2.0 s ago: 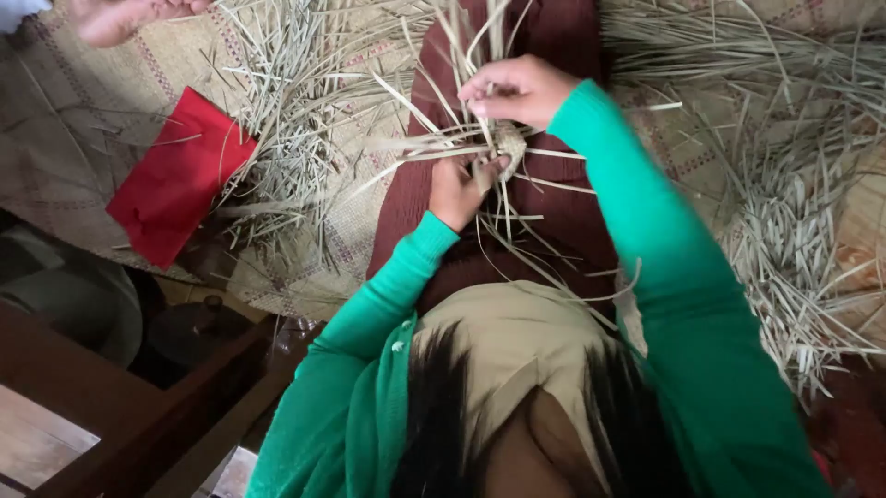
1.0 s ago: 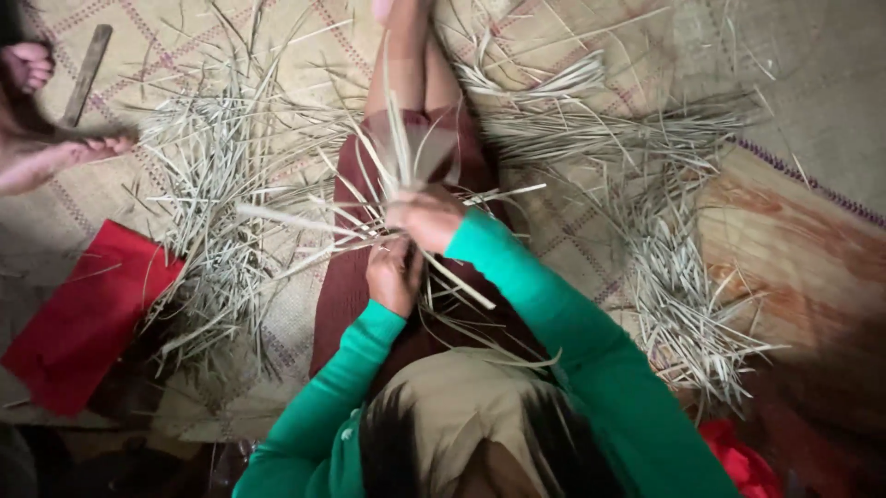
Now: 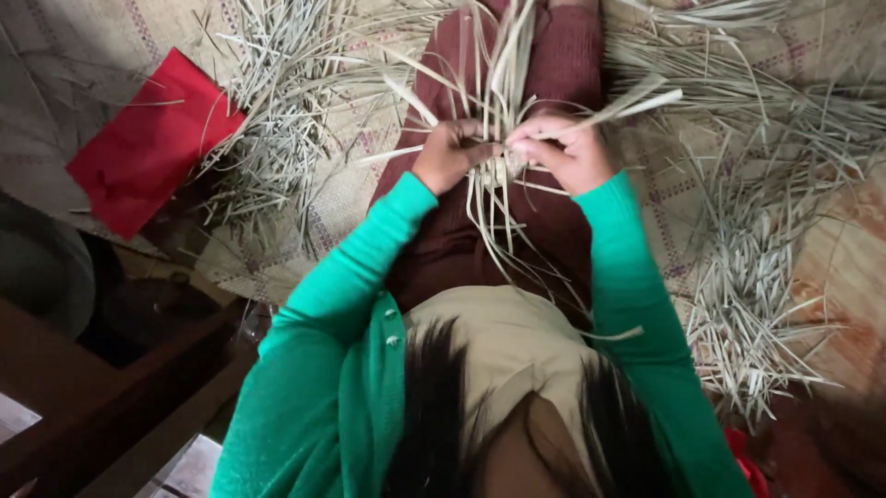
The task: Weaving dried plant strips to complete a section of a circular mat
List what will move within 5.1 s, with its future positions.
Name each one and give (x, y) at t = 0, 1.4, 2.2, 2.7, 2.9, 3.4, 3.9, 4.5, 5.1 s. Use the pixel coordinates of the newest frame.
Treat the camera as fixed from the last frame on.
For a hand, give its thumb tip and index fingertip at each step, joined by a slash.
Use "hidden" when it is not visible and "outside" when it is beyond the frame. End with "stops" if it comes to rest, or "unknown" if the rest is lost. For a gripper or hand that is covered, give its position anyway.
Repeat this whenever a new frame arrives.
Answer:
left hand: (502, 149)/(500, 140) (459, 154)/(473, 132) (475, 174)/(474, 170) (479, 176)/(481, 175) (480, 176)/(484, 174) (481, 181)/(482, 178) (483, 179)/(488, 179) (480, 170)/(485, 178) (492, 179)/(490, 179)
right hand: (515, 148)/(511, 143) (479, 185)/(491, 159) (498, 179)/(491, 162) (478, 196)/(483, 157) (482, 176)/(482, 168) (487, 184)/(475, 182) (504, 167)/(505, 155) (494, 183)/(490, 183) (495, 161)/(497, 155)

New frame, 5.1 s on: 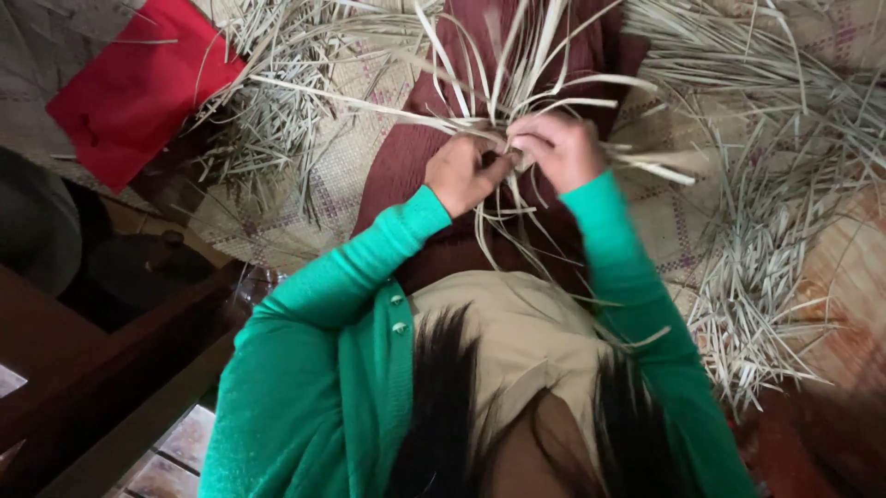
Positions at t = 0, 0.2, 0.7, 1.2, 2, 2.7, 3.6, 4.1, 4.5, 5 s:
partly woven straw piece with loose strips: (512, 145) (519, 148) (512, 150) (511, 148) (503, 156) (510, 156) (523, 149) (528, 155) (523, 157) (528, 147)
left hand: (508, 164)/(505, 163) (512, 166)/(514, 160) (507, 164)/(507, 164) (510, 145)/(504, 152) (464, 144)/(482, 148) (497, 160)/(499, 161) (510, 158)/(511, 160) (515, 163)/(516, 166) (513, 159)/(518, 166) (516, 148)/(516, 154)
right hand: (512, 143)/(514, 138) (535, 131)/(518, 125) (524, 153)/(524, 151) (527, 144)/(522, 143) (510, 150)/(512, 144) (506, 146)/(508, 141) (523, 169)/(514, 167) (535, 143)/(534, 139) (523, 157)/(532, 154) (530, 165)/(520, 160)

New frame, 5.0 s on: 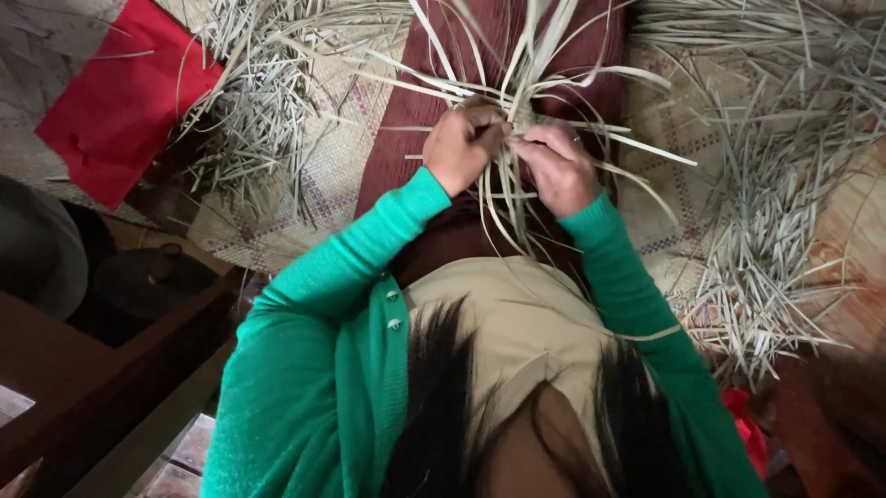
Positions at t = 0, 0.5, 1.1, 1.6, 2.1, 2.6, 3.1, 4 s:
partly woven straw piece with loose strips: (518, 129) (509, 129) (503, 138) (501, 143) (504, 141) (504, 145) (506, 142) (513, 135)
left hand: (506, 131)/(507, 138) (508, 144)/(498, 136) (501, 120)/(499, 122) (485, 125)/(501, 123) (487, 130)/(493, 124) (445, 126)/(469, 135) (494, 130)/(491, 130) (498, 138)/(503, 141)

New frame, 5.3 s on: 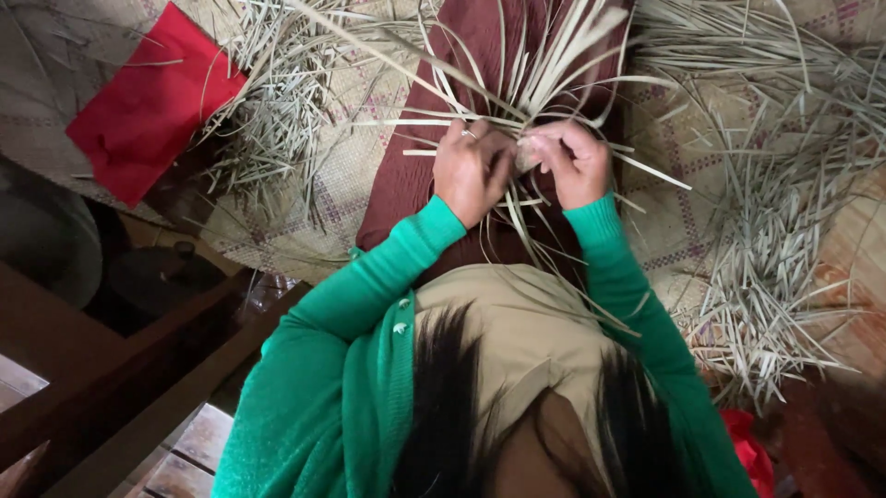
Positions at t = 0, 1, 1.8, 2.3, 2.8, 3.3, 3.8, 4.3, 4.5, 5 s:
left hand: (514, 151)/(512, 153) (518, 155)/(510, 149) (492, 140)/(496, 147) (294, 36)/(206, 24) (485, 148)/(498, 126) (491, 144)/(494, 138) (487, 130)/(495, 140) (495, 142)/(505, 142) (497, 138)/(505, 138) (479, 145)/(496, 146)
right hand: (535, 138)/(531, 135) (533, 142)/(528, 143) (524, 154)/(525, 152) (515, 161)/(521, 133) (529, 137)/(527, 131) (534, 163)/(526, 132) (533, 159)/(537, 141) (555, 161)/(539, 162) (542, 161)/(539, 166) (530, 154)/(540, 159)

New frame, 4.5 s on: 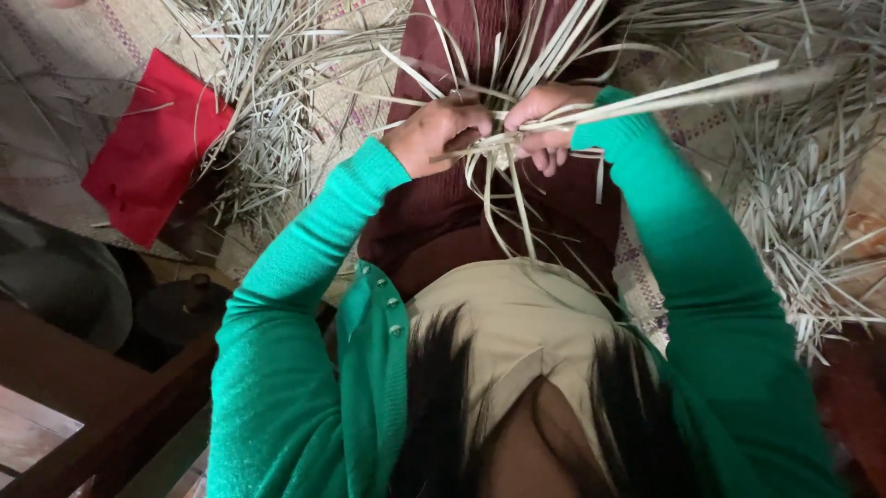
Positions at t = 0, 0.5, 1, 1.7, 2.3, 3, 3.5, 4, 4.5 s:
partly woven straw piece with loose strips: (498, 142) (501, 140) (505, 140) (508, 136) (510, 134) (512, 131) stops
left hand: (474, 139)/(481, 138) (460, 148)/(476, 147) (474, 142)/(477, 142) (476, 138)/(484, 131) (473, 129)/(481, 125) (474, 131)/(483, 125) (485, 124)/(488, 113) (475, 126)/(485, 109) (474, 127)/(484, 107)
right hand: (526, 154)/(524, 160) (517, 149)/(528, 153) (517, 123)/(529, 149) (546, 151)/(532, 157) (529, 158)/(542, 150) (536, 152)/(544, 145) (545, 150)/(546, 145) (529, 154)/(535, 142) (529, 153)/(538, 141)

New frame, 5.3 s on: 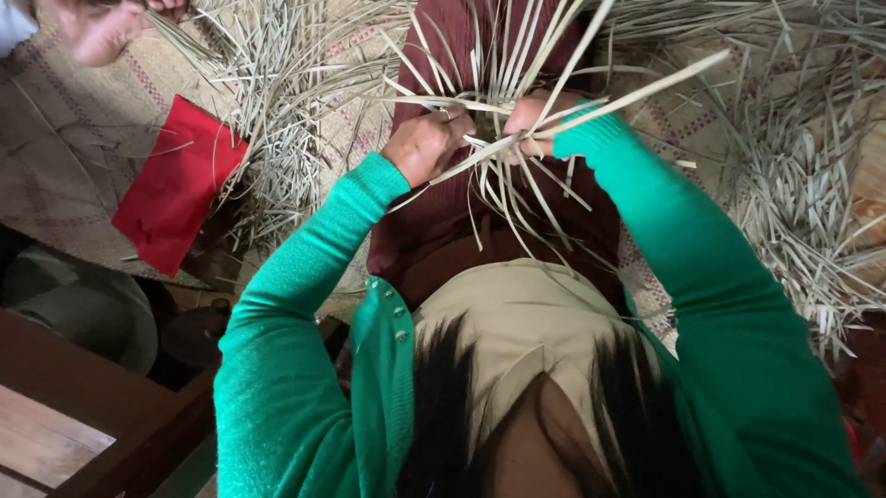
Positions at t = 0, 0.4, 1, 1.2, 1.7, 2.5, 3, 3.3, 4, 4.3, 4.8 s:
partly woven straw piece with loose strips: (496, 142) (499, 133) (506, 133) (503, 124) (495, 117) (497, 129) (495, 132) (498, 136) (496, 129) (497, 139) (489, 136)
left hand: (459, 142)/(469, 129) (459, 143)/(468, 131) (453, 134)/(466, 125) (459, 133)/(469, 126) (448, 140)/(446, 140) (480, 132)/(493, 90) (491, 118)/(495, 109) (497, 137)/(502, 122) (390, 121)/(394, 110) (187, 65)/(138, 28) (479, 158)/(476, 143)
right hand: (513, 151)/(514, 161) (530, 131)/(495, 114) (519, 172)/(517, 158) (510, 174)/(512, 161) (512, 158)/(512, 145) (503, 154)/(538, 92) (482, 162)/(514, 93) (479, 169)/(507, 109) (486, 168)/(486, 164) (492, 167)/(488, 164) (484, 168)/(484, 166)

